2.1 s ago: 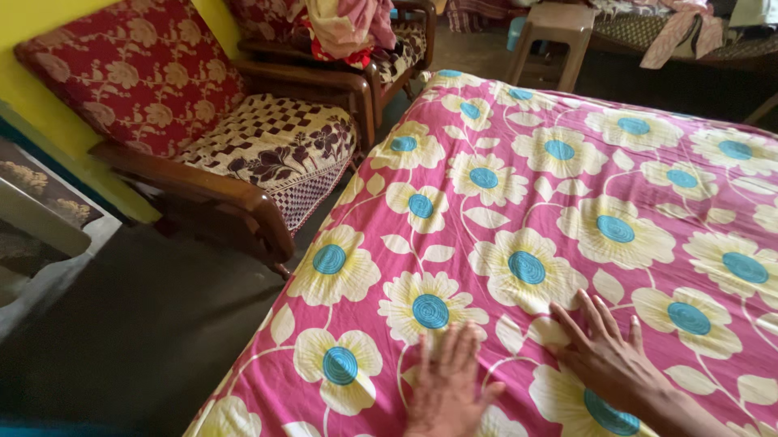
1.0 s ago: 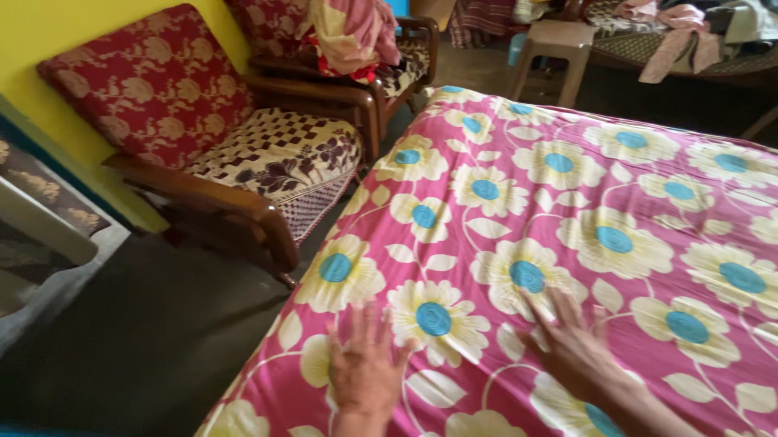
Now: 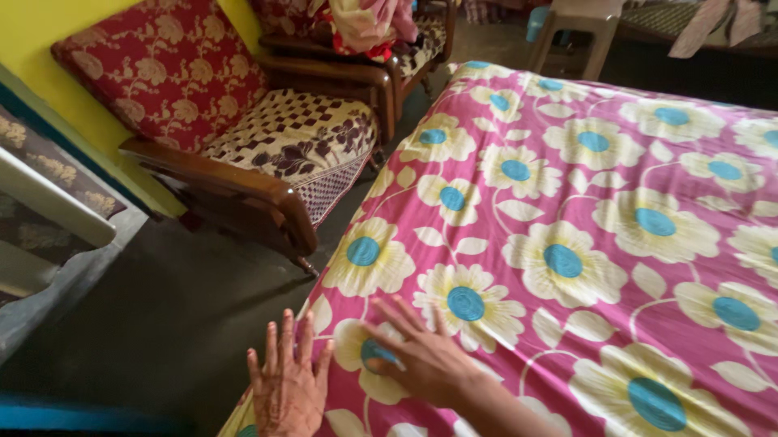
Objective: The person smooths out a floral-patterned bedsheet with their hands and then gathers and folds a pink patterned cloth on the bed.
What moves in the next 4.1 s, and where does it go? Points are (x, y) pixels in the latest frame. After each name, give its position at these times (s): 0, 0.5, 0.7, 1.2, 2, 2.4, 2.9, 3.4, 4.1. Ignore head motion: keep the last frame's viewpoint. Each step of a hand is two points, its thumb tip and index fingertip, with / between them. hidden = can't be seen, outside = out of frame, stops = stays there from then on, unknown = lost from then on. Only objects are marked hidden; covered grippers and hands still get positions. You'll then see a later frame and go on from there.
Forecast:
pink floral bedsheet: (565, 255) (582, 260) (578, 257) (583, 251) (580, 267) (574, 268) (570, 271) (566, 261) (560, 269)
left hand: (330, 345)/(308, 308) (502, 345)/(483, 308) (514, 355)/(501, 308) (423, 352)/(408, 308) (540, 369)/(527, 318) (435, 353)/(414, 312) (411, 341)/(392, 300) (525, 338)/(509, 290) (376, 340)/(354, 299)
right hand: (371, 376)/(362, 325) (584, 340)/(589, 293) (569, 336)/(584, 296) (441, 340)/(448, 291) (619, 352)/(642, 305) (475, 333)/(504, 287) (446, 369)/(434, 341) (610, 334)/(637, 291) (413, 356)/(411, 313)

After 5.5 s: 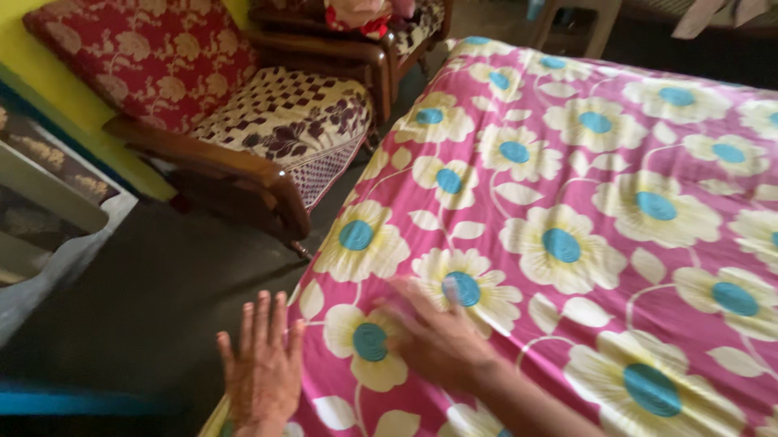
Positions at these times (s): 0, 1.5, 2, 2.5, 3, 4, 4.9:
left hand: (301, 323)/(277, 288) (331, 314)/(305, 280) (511, 349)/(495, 302) (356, 327)/(338, 286) (411, 325)/(391, 293) (344, 322)/(326, 284) (394, 294)/(379, 253)
right hand: (395, 353)/(377, 329) (421, 358)/(406, 345) (579, 315)/(597, 276) (357, 332)/(371, 278) (515, 335)/(496, 321) (386, 339)/(395, 288) (470, 276)/(483, 235)

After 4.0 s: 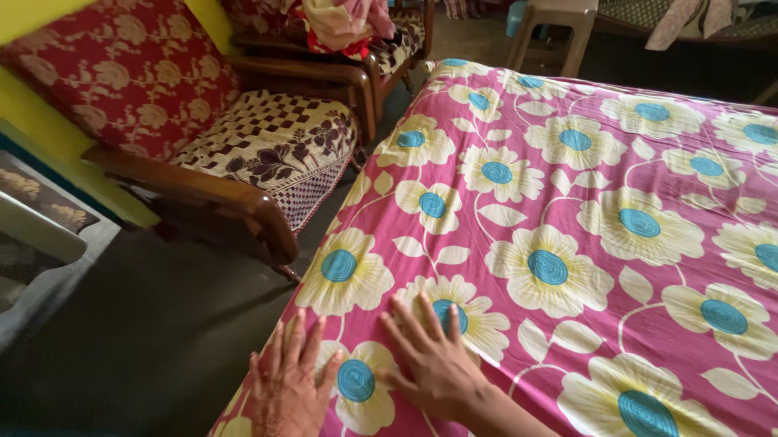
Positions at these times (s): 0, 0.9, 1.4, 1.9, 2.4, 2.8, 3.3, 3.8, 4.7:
pink floral bedsheet: (553, 261) (546, 257) (550, 250) (554, 260) (553, 266) (543, 276) (568, 291) (546, 285) (602, 324)
left hand: (337, 356)/(318, 315) (389, 326)/(372, 283) (299, 339)/(282, 311) (401, 337)/(379, 296) (429, 361)/(411, 317) (299, 377)/(273, 332) (430, 363)/(409, 320) (447, 381)/(427, 334) (492, 337)/(476, 290)
right hand: (382, 374)/(389, 317) (466, 301)/(478, 258) (320, 384)/(305, 335) (525, 355)/(517, 315) (487, 333)/(501, 284) (325, 411)/(324, 345) (528, 356)/(529, 308) (495, 358)/(512, 306) (560, 357)/(567, 301)

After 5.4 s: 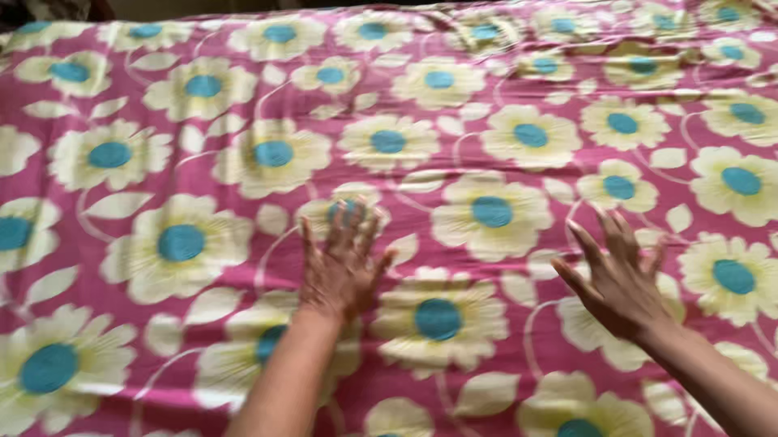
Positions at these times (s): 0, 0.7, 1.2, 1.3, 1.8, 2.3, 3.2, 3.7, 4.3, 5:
pink floral bedsheet: (395, 218) (449, 229) (415, 223) (393, 228) (368, 233) (402, 240) (324, 233) (347, 240) (360, 253) (308, 296)
left hand: (393, 253)/(379, 209) (463, 271)/(432, 237) (508, 294)/(489, 253) (459, 296)/(439, 255) (257, 355)/(223, 323) (411, 268)/(385, 233) (278, 329)/(248, 289) (329, 324)/(304, 280) (467, 334)/(452, 292) (185, 413)/(146, 383)
right hand: (563, 273)/(578, 225) (551, 259)/(560, 216) (607, 270)/(634, 244) (559, 263)/(588, 233) (330, 331)/(327, 285) (535, 245)/(537, 203) (341, 309)/(355, 256) (397, 283)/(388, 244) (464, 302)/(477, 255) (197, 432)/(194, 362)

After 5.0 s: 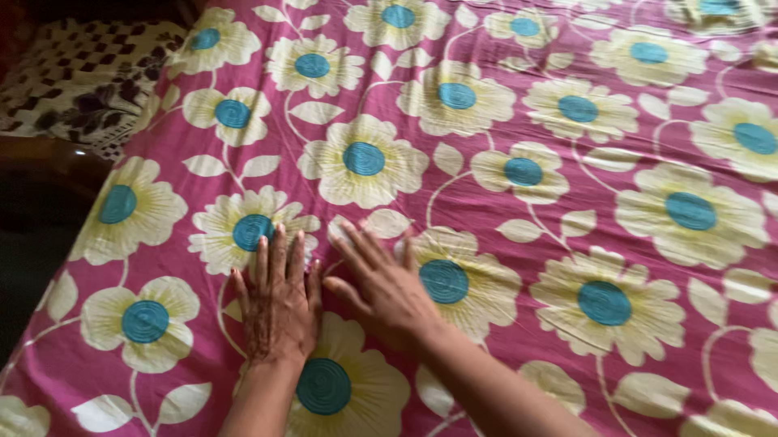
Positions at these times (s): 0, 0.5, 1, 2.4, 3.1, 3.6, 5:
pink floral bedsheet: (444, 218) (493, 199) (472, 196) (469, 176) (479, 182) (490, 188) (473, 197)
left hand: (318, 267)/(297, 232) (495, 229)/(476, 186) (509, 255)/(491, 203) (530, 283)/(523, 234) (398, 263)/(383, 220) (540, 275)/(532, 231) (543, 310)/(537, 263)
right hand: (331, 281)/(339, 231) (639, 260)/(665, 221) (549, 252)/(583, 214) (558, 241)/(598, 210) (421, 276)/(419, 229) (629, 272)/(660, 231) (592, 256)/(631, 225)

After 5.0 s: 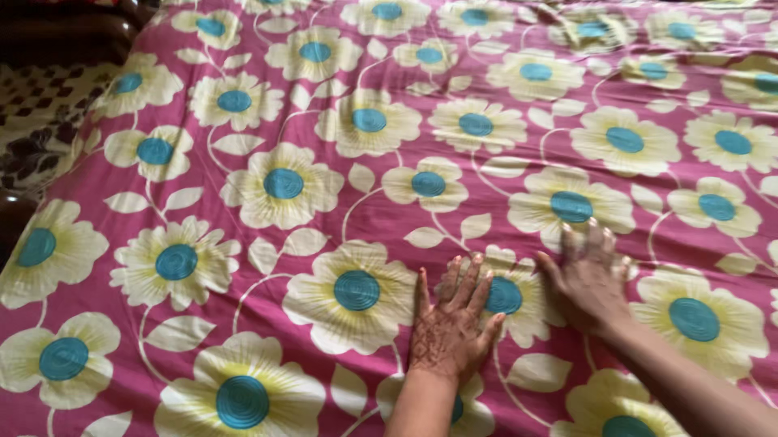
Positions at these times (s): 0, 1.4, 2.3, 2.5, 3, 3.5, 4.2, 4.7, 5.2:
pink floral bedsheet: (425, 218) (441, 219) (429, 227) (437, 223) (440, 214) (442, 212) (580, 239) (708, 274) outside
left hand: (502, 317)/(490, 273) (509, 291)/(488, 244) (309, 297)/(275, 267) (384, 289)/(362, 249) (444, 284)/(428, 245) (305, 300)/(276, 259) (492, 279)/(474, 235) (640, 241)/(624, 192) outside
right hand: (540, 259)/(569, 225) (619, 273)/(647, 243) (355, 322)/(346, 279) (486, 265)/(489, 225) (555, 255)/(584, 228) (361, 308)/(353, 260) (606, 323)/(613, 284) (767, 346)/outside outside

